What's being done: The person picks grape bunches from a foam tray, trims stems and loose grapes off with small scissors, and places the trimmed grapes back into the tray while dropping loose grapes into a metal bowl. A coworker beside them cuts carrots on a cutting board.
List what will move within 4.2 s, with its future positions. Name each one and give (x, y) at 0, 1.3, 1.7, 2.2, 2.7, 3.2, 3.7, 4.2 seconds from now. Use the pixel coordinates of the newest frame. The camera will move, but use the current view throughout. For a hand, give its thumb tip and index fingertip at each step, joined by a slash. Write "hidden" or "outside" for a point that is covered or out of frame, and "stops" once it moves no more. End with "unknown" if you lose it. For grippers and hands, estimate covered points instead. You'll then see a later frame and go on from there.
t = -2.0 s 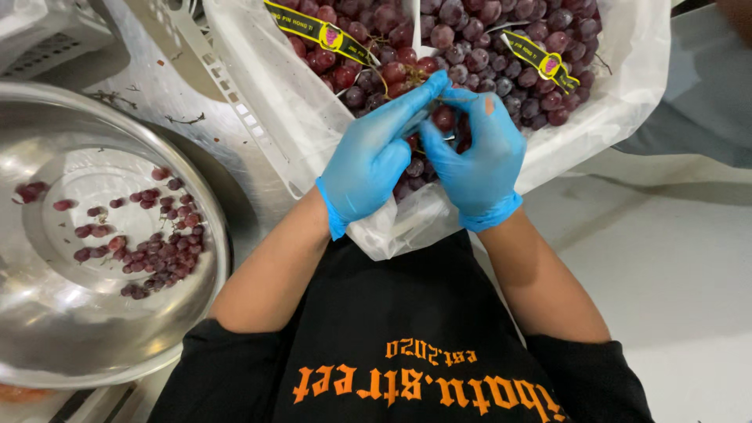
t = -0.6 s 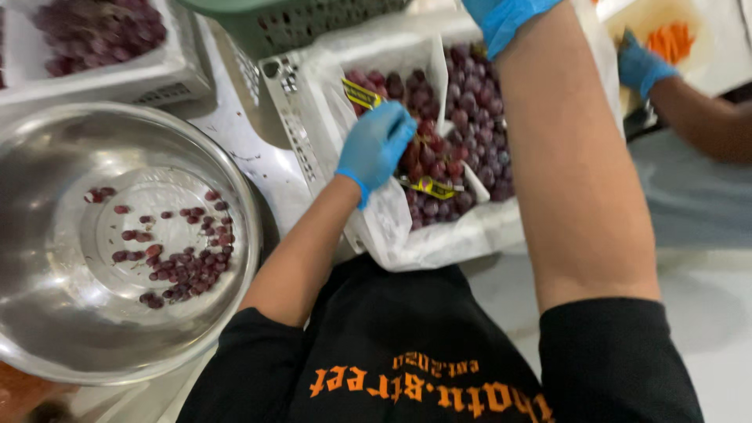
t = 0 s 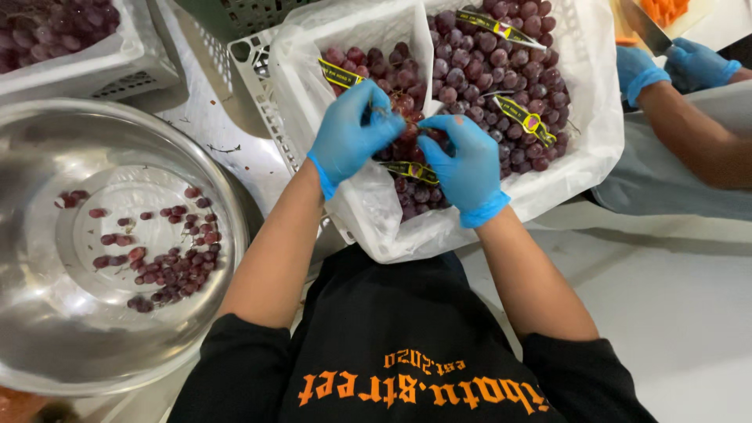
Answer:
red grape bunch: (405, 127) (420, 133) (414, 127) (416, 127) (413, 127) (395, 128) (417, 139) (418, 141)
left hand: (397, 118)/(382, 118) (411, 162)/(395, 166) (402, 140)/(396, 150) (408, 159)/(396, 160) (382, 104)/(376, 118) (380, 101)/(375, 113) (416, 141)/(421, 129) (414, 147)/(411, 151)
right hand: (424, 139)/(428, 125) (443, 166)/(442, 167) (437, 145)/(428, 125) (422, 175)/(424, 174) (420, 53)/(420, 84) (406, 139)/(416, 113) (429, 139)/(432, 132) (425, 151)/(429, 142)

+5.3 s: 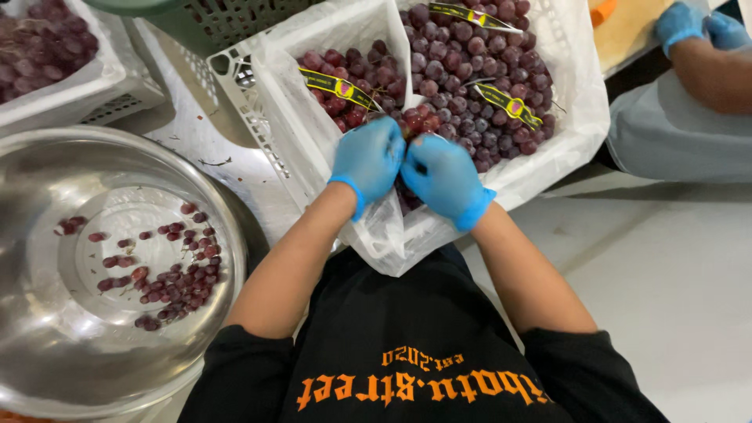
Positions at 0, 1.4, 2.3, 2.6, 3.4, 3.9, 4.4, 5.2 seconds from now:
red grape bunch: (416, 125) (419, 134) (420, 135) (423, 146) (421, 129) (420, 129) (422, 152) (415, 151)
left hand: (397, 134)/(392, 135) (399, 134)/(392, 135) (400, 140)/(399, 130) (398, 144)/(401, 136) (417, 148)/(417, 149) (412, 147)/(420, 136) (411, 146)/(427, 125) (404, 159)/(429, 108)
right hand: (403, 172)/(412, 170) (419, 187)/(420, 168) outside (422, 163)/(433, 135) (427, 154)/(434, 151) (423, 145)/(425, 143) (463, 128)/(448, 114) (416, 156)/(418, 148)

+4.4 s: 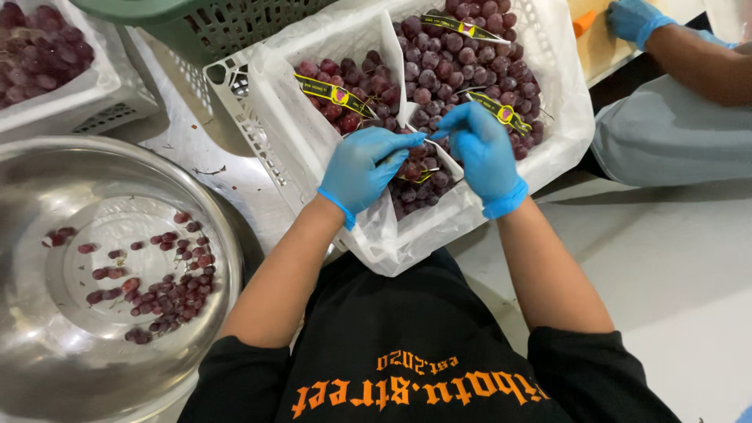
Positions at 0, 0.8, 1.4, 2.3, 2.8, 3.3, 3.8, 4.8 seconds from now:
red grape bunch: (416, 160) (409, 159) (397, 147) (403, 142) (404, 150) (407, 151) (403, 152) (399, 159)
left hand: (405, 154)/(420, 133) (398, 167)/(422, 116) (387, 141)/(387, 101) (397, 165)/(391, 160) (401, 161)/(396, 158) (403, 145)/(399, 143) (387, 160)/(385, 155) (396, 174)/(398, 167)
right hand: (455, 136)/(441, 123) (409, 164)/(412, 156) (446, 136)/(431, 132) (403, 170)/(407, 165) (410, 167)/(413, 164) (482, 127)/(452, 135) (496, 136)/(452, 130) (403, 174)/(407, 168)

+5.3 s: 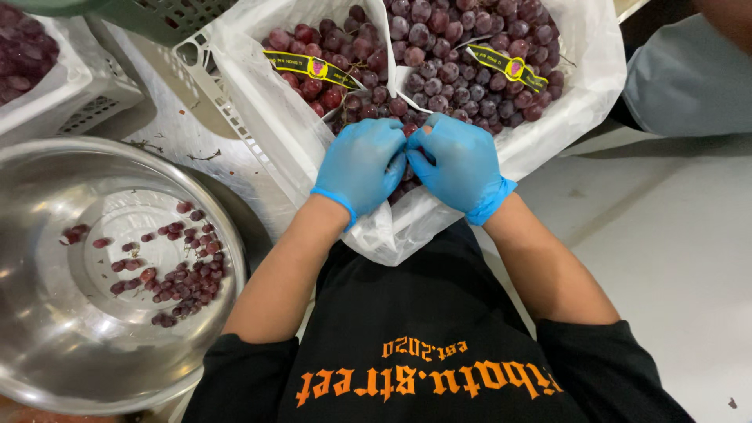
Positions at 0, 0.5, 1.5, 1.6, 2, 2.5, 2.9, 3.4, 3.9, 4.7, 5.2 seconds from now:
red grape bunch: (407, 132) (401, 136) (379, 139) (380, 139) (383, 130) (390, 132) (391, 125) (395, 125) (403, 125) (405, 130) (376, 113)
left hand: (402, 155)/(398, 145) (401, 158)/(409, 104) (388, 125)/(392, 108) (387, 121)/(391, 104) (382, 114)/(389, 97) (400, 126)/(397, 98) (396, 122)/(392, 93) (387, 109)/(385, 90) (410, 138)/(408, 113) (419, 134)/(421, 125) (357, 56)/(369, 57)
right hand: (412, 151)/(415, 145) (414, 148)/(416, 143) (427, 137)/(427, 134) (447, 119)/(445, 123) (421, 114)/(419, 114) (396, 155)/(397, 151) (401, 142)/(400, 136) (398, 153)/(400, 150) (428, 109)/(425, 112) (429, 136)/(430, 132) outside

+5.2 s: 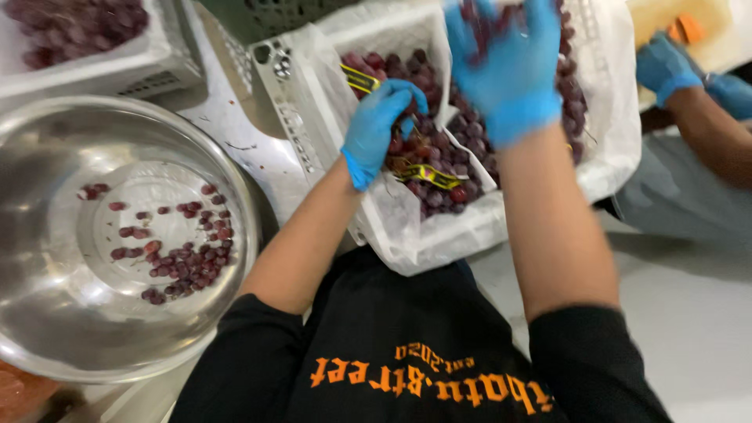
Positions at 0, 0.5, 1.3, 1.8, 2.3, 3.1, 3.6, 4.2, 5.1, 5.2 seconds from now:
red grape bunch: (411, 143) (422, 150) (426, 145) (427, 145) (416, 138) (424, 135) (436, 158) (444, 163) (439, 140) (451, 142)
left hand: (407, 90)/(417, 94) (422, 114)/(421, 102) (426, 108)/(433, 105) (427, 106)/(444, 80) (414, 123)/(439, 88) (432, 131)/(435, 108) (431, 158)/(441, 147) (436, 151)/(455, 141) (452, 69)/(461, 34) (461, 117)/(476, 90)

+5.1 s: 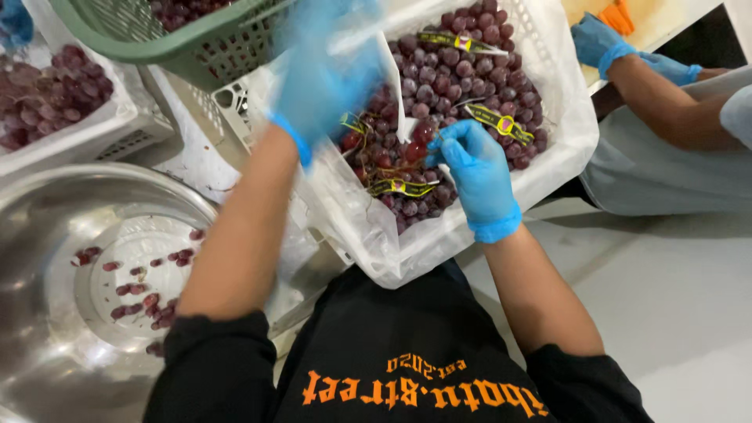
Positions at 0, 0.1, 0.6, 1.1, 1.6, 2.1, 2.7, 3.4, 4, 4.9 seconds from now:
red grape bunch: (409, 150) (420, 151) (417, 164) (416, 169) (429, 171) (420, 174) (417, 170) (400, 167) (428, 179) (400, 166)
left hand: (404, 85)/(407, 51) (422, 127)/(431, 99) (419, 156)/(419, 146) (423, 169)/(425, 168) (408, 168)/(431, 146) (429, 172)/(427, 154) (422, 165)/(421, 153) (398, 137)/(400, 138) (426, 184)/(430, 171) (395, 134)/(394, 135)
right hand: (446, 140)/(443, 139) (451, 143)/(447, 141) (430, 161)/(436, 153) (427, 168)/(434, 165) (462, 145)/(467, 139) (430, 165)/(436, 153) (434, 165)/(437, 158) (447, 160)/(435, 139) (430, 185)/(438, 173) (445, 177)/(436, 175)

